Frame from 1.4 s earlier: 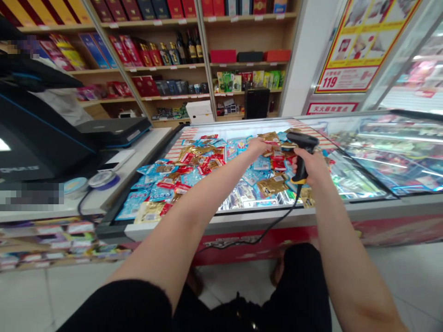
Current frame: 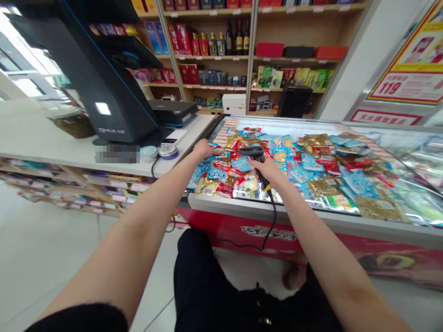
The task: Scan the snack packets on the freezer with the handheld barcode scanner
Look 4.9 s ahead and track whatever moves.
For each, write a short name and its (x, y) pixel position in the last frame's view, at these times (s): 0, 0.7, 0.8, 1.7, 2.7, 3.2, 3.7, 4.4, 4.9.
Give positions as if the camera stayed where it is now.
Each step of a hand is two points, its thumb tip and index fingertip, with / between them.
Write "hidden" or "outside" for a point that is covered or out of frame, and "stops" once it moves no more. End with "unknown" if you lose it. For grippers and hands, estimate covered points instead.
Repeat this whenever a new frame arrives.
black handheld barcode scanner: (257, 156) (257, 149) (257, 149) (261, 149) (265, 150) (287, 149) (370, 146) (315, 150) (259, 154)
blue snack packet: (213, 147) (226, 142) (229, 143) (234, 144) (237, 143) (250, 139) hidden hidden hidden
left hand: (222, 153)/(212, 146) (228, 142)/(218, 137) (233, 144)/(222, 139) (236, 147)/(231, 141) (239, 147)/(234, 142) (254, 146)/(252, 140) unknown
right hand: (249, 163)/(254, 162) (249, 156)/(254, 158) (249, 156)/(254, 159) (253, 158)/(258, 162) (256, 156)/(263, 163) (278, 151)/(283, 157) (356, 144)/(360, 150) (305, 151)/(310, 156) (251, 160)/(256, 161)

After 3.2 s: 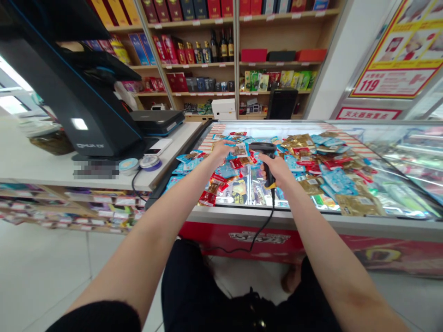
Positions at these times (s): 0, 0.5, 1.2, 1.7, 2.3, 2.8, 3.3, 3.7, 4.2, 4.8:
black handheld barcode scanner: (267, 153) (344, 145) (293, 152) (240, 160) (230, 164) (233, 157) (237, 156) (245, 157) (296, 152) (338, 153)
blue snack packet: hidden hidden hidden (194, 154) (192, 153) (209, 147) (217, 149) (223, 148) (263, 146) (305, 147)
right hand: (258, 155)/(263, 161) (331, 144)/(336, 150) (284, 154)/(289, 158) (233, 166)/(238, 167) (224, 170)/(230, 171) (226, 164)/(232, 167) (230, 165)/(236, 168) (237, 163)/(243, 168) (286, 155)/(293, 159) (325, 153)/(334, 158)

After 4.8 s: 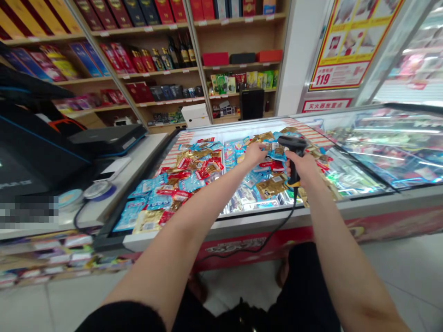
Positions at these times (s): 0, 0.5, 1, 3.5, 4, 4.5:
black handheld barcode scanner: (293, 150) (253, 156) (208, 170) (204, 174) (256, 156) (298, 150)
red snack packet: hidden hidden (177, 177) (177, 156) (224, 150) (275, 141)
left hand: (265, 154)/(268, 150) (218, 158)/(220, 154) (179, 179)/(172, 180) (184, 162)/(175, 161) (227, 153)/(221, 152) (270, 147)/(272, 143)
right hand: (282, 152)/(291, 156) (245, 161)/(250, 164) (201, 178)/(206, 180) (199, 184)/(205, 186) (248, 162)/(254, 162) (288, 154)/(294, 156)

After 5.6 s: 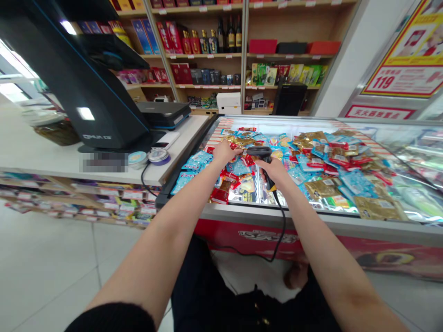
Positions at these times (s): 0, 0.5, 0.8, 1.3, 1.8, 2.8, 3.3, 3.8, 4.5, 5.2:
black handheld barcode scanner: (263, 156) (263, 157) (258, 157) (253, 160) (255, 160) (361, 149) (350, 151) (282, 153) (268, 154) (274, 153)
red snack packet: (235, 147) (227, 141) (224, 138) (224, 138) (225, 138) (319, 135) hidden hidden hidden hidden
blue snack packet: hidden hidden hidden hidden hidden hidden hidden hidden (218, 168) (222, 152)
left hand: (241, 153)/(230, 146) (235, 145)/(229, 142) (230, 140)/(225, 137) (229, 138)/(223, 137) (231, 139)/(224, 138) (316, 138)/(316, 133) (297, 143)/(296, 137) (238, 152)/(238, 146) (230, 177)/(215, 161) (223, 156)/(219, 148)
right hand: (256, 162)/(261, 163) (255, 164)/(261, 164) (250, 166)/(257, 167) (248, 170)/(254, 170) (248, 170)/(255, 170) (346, 151)/(352, 155) (337, 153)/(344, 157) (274, 158)/(281, 160) (262, 158)/(265, 160) (266, 155)/(273, 159)

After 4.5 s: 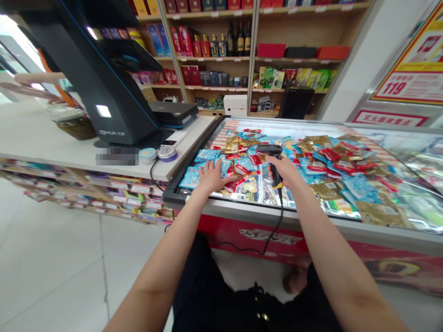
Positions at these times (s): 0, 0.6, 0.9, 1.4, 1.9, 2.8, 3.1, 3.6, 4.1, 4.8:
black handheld barcode scanner: (271, 155) (278, 154) (278, 147) (282, 130) (285, 134) (286, 135) (287, 136) (298, 132) (345, 126) (307, 130)
blue snack packet: (223, 167) (227, 151) (244, 141) (259, 134) (260, 136) (263, 139) (263, 139) (268, 140) (312, 140) hidden
left hand: (234, 176)/(220, 160) (228, 156)/(225, 147) (239, 145)/(241, 140) (256, 139)/(256, 133) (258, 140)/(257, 136) (260, 142)/(259, 138) (260, 142)/(259, 138) (262, 138)/(259, 139) (307, 138)/(305, 137) (267, 162)/(261, 153)
right hand: (265, 158)/(268, 161) (269, 156)/(277, 160) (271, 150)/(275, 154) (275, 128)/(279, 134) (284, 130)/(282, 140) (284, 130)/(284, 142) (284, 131)/(283, 142) (294, 124)/(295, 136) (341, 118)/(338, 129) (302, 126)/(305, 134)

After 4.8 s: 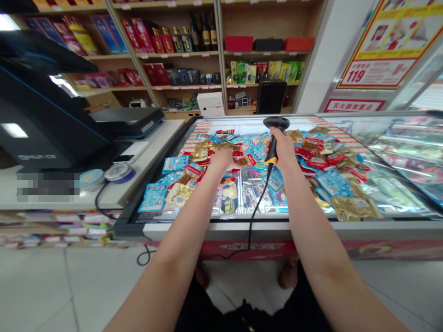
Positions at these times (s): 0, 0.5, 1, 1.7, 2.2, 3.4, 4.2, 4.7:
black handheld barcode scanner: (276, 130) (256, 138) (252, 140) (252, 139) (252, 140) (298, 121) (269, 130) (249, 140)
red snack packet: (237, 152) (234, 151) (228, 138) (226, 136) (226, 137) (278, 139) hidden hidden
left hand: (242, 167)/(233, 158) (229, 161)/(224, 154) (228, 149)/(220, 147) (226, 149)/(218, 145) (226, 149)/(217, 145) (277, 139)/(276, 138) (234, 156)/(231, 151) (223, 159)/(218, 155)
right hand: (270, 127)/(274, 134) (250, 135)/(255, 143) (250, 137)/(249, 148) (251, 136)/(250, 148) (250, 138)/(249, 149) (297, 112)/(289, 127) (265, 124)/(265, 135) (245, 137)/(248, 146)

